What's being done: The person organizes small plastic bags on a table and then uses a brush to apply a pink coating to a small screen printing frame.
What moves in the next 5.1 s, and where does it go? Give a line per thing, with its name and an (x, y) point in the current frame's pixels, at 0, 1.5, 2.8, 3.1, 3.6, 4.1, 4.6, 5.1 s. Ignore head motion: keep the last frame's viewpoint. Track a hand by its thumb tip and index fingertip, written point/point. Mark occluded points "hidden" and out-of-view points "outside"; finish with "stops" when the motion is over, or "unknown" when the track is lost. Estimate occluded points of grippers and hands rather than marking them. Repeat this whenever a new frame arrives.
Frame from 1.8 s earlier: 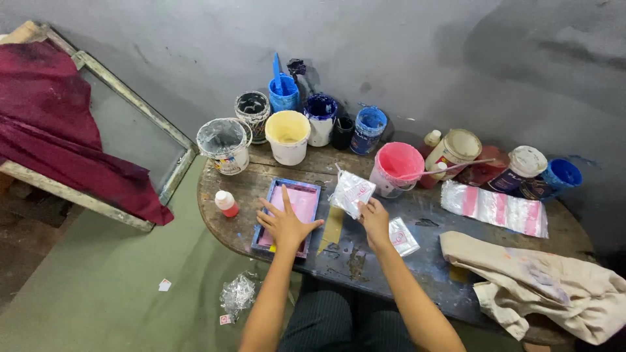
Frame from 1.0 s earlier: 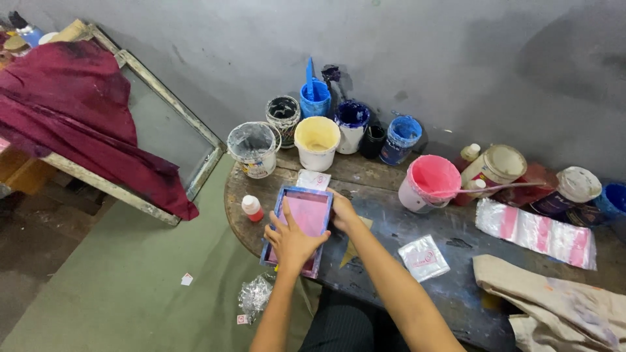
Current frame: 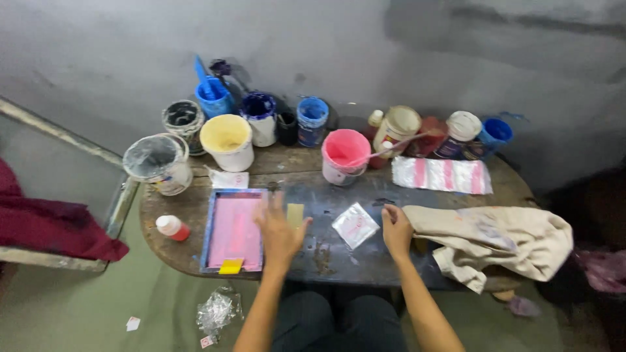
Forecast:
stack of clear plastic bags: (355, 225) (354, 236) (345, 237) (345, 237) (346, 233) (345, 228) stops
left hand: (312, 219)/(279, 190) (338, 236)/(334, 228) (342, 244)/(339, 231) (345, 247)/(339, 231) (346, 242)/(329, 223) (341, 238)/(333, 216) stops
right hand: (384, 210)/(386, 205) (368, 235)/(371, 231) (351, 241)/(349, 241) (352, 241)/(352, 242) (347, 243)/(343, 233) (346, 233)/(343, 231) (346, 232)/(343, 227) (345, 231)/(339, 226)

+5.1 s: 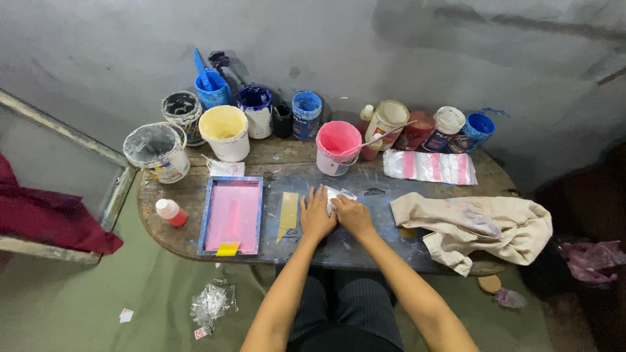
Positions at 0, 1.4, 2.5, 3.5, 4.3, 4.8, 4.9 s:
stack of clear plastic bags: (338, 199) (336, 202) (327, 205) (325, 209) (322, 210) stops
left hand: (333, 210)/(325, 189) (327, 211)/(319, 187) (335, 207)/(332, 214) (341, 210)/(339, 209) (342, 209)/(337, 214) (352, 217)/(344, 207) (351, 218)/(340, 210)
right hand: (337, 207)/(331, 203) (365, 205)/(366, 200) (341, 211)/(341, 209) (348, 204)/(346, 202) stops

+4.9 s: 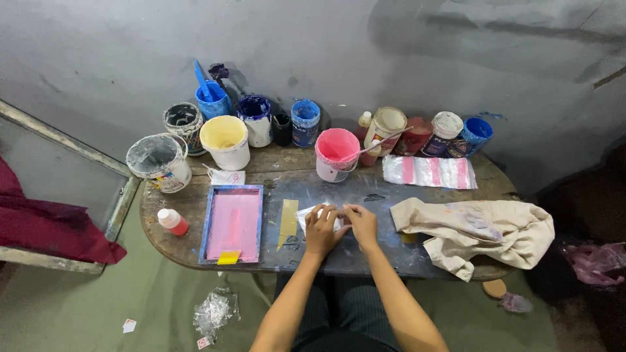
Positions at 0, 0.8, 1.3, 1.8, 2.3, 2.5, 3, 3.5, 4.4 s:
clear plastic wrapper: hidden hidden hidden hidden (338, 214) (336, 216) (337, 218) (337, 221) (343, 229)
left hand: (350, 224)/(339, 217) (338, 214)/(335, 217) (355, 227)/(338, 207) (320, 220)/(297, 206) (315, 220)/(293, 207) (302, 215)/(301, 220) (299, 215)/(298, 218) (295, 216)/(294, 216) (294, 218)/(296, 218)
right hand: (344, 207)/(344, 206) (344, 200)/(342, 202) (366, 204)/(367, 198) (382, 227)/(381, 222) (353, 229)/(353, 232) (346, 237)/(348, 235) (334, 263)/(321, 261) (342, 255)/(333, 252) (344, 234)/(337, 229)

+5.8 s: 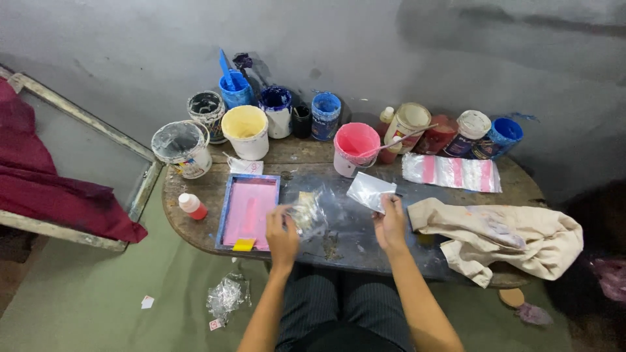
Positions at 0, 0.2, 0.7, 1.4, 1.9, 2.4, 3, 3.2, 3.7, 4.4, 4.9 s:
stack of clear plastic bags: (371, 192) (352, 191) (336, 187) (341, 203) (343, 212) (350, 209) (360, 203) (356, 218) (351, 231) (351, 246) (347, 246)
clear plastic wrapper: (310, 212) (289, 186) (302, 157) (293, 159) stops
left hand: (288, 217)/(294, 208) (278, 197)/(269, 180) (283, 160)/(288, 145) (327, 202)/(325, 200) (335, 215)/(327, 213) (342, 214)/(320, 194) (352, 215)/(349, 211) (350, 217)/(345, 211) (341, 224)/(342, 220) (343, 236)/(340, 240) (339, 238)/(337, 242)
right hand: (385, 195)/(386, 198) (365, 193)/(367, 196) (349, 187)/(348, 189) (353, 202)/(352, 202) (355, 215)/(364, 209) (359, 216)/(362, 215) (376, 207)/(382, 205) (374, 212)/(382, 206) (371, 219)/(376, 214) (398, 207)/(355, 222) (374, 231)/(366, 225)

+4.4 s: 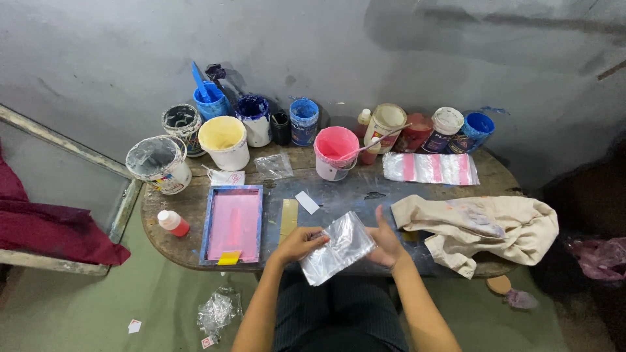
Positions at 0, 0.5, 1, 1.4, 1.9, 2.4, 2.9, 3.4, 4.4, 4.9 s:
stack of clear plastic bags: (336, 248) (333, 249) (346, 241) (343, 213) (298, 175) (290, 168) stops
left hand: (328, 239)/(325, 244) (324, 242)/(322, 246) (320, 257)/(316, 251) (314, 218)/(310, 212) (267, 160)/(263, 148) (272, 143)/(275, 138) (301, 173)/(285, 160) (293, 161)/(287, 150) (302, 178)/(297, 165) (299, 161)/(294, 147)
right hand: (379, 206)/(338, 224) (358, 232)/(350, 226) (371, 226)/(378, 220) (373, 205)/(379, 200) (318, 182)/(328, 178) (316, 174)/(323, 174) (318, 166)/(326, 166) (329, 164)/(336, 170) (341, 179)/(344, 178) (344, 178)/(348, 177)

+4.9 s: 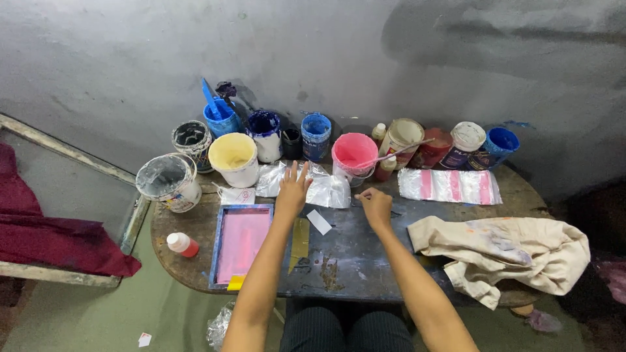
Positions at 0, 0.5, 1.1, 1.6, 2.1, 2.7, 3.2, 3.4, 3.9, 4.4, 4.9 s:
small white paper label: (319, 222) (319, 222) (319, 222) (319, 222) (319, 222) (320, 221) (314, 201) (312, 229) (196, 252) (199, 263) (199, 263)
long clear plastic bag: (344, 198) (350, 222) (356, 244) (357, 244) (355, 237) (355, 237) (354, 237) (354, 237) (354, 237) (354, 237) (346, 231)
stained beige cloth: (500, 254) (500, 254) (503, 250) (515, 254) stops
left hand: (312, 179)/(307, 164) (344, 228)/(337, 209) (353, 265)/(332, 242) (339, 253)/(331, 233) (339, 246)/(329, 226) (316, 216)/(309, 216) (308, 201)/(307, 196) (305, 229)/(311, 223) (188, 264)/(186, 261) (280, 238)/(270, 227) (313, 240)/(305, 222)
right hand: (359, 196)/(363, 195) (359, 217)/(364, 207) (417, 229)/(417, 228) (389, 243)/(391, 232) (390, 246)/(390, 228) (384, 251)/(385, 234) (385, 252)/(386, 235) (385, 252)/(386, 235) (382, 251)/(384, 234) (383, 251)/(382, 233) (374, 245)/(371, 231)

